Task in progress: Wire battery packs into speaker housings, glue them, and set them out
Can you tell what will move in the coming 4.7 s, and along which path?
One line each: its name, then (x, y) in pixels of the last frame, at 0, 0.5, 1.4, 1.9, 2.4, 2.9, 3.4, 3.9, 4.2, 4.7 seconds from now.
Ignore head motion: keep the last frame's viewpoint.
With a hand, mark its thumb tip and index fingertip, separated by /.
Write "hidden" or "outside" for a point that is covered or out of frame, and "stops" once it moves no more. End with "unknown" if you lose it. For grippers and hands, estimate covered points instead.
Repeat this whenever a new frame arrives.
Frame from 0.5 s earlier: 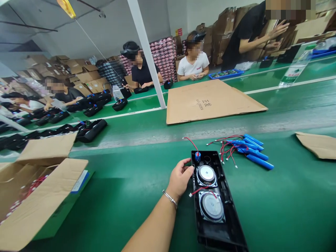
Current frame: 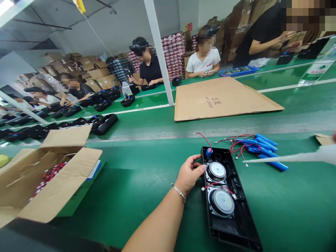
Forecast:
translucent glue squeeze bottle: hidden (256, 142) (228, 139) (229, 140) (228, 139) (228, 140) (227, 141) (228, 141) (226, 140) (229, 145)

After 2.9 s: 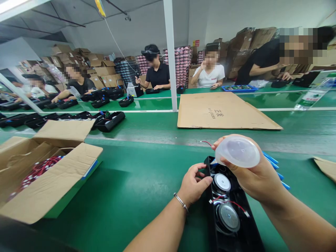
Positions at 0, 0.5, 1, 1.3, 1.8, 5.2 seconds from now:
black speaker housing: (228, 206) (228, 207) (228, 206) (228, 205) (226, 205) (202, 95)
left hand: (212, 179)/(207, 167) (211, 179)/(207, 167) (211, 179)/(207, 167) (211, 180)/(206, 167) (210, 178)/(204, 167) (195, 172)/(194, 167)
right hand: (222, 159)/(224, 139) (221, 161)/(222, 142) (221, 160)/(223, 142) (220, 160)/(221, 141) (222, 164)/(223, 148) (207, 124)/(206, 115)

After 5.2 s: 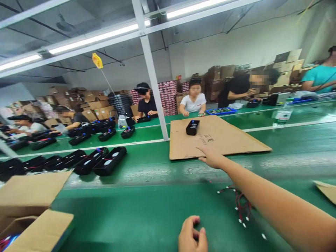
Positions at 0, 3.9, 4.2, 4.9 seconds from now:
black speaker housing: (110, 160) hidden outside outside
blue battery pack with wires: hidden hidden (321, 251) (218, 224)

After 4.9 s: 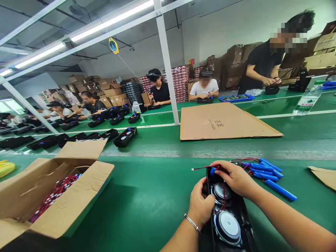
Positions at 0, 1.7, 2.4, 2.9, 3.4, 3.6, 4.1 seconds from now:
black speaker housing: (226, 210) (229, 216) (235, 220) (235, 219) (235, 218) (235, 219) (232, 218)
translucent glue squeeze bottle: hidden hidden (267, 172) (237, 170) (235, 170) (235, 170) (236, 173)
left hand: (214, 194)/(208, 178) (208, 183)/(209, 179) (216, 189)/(211, 181) (216, 190)/(211, 181) (216, 190)/(210, 181) (216, 190)/(210, 181) (212, 188)/(209, 181)

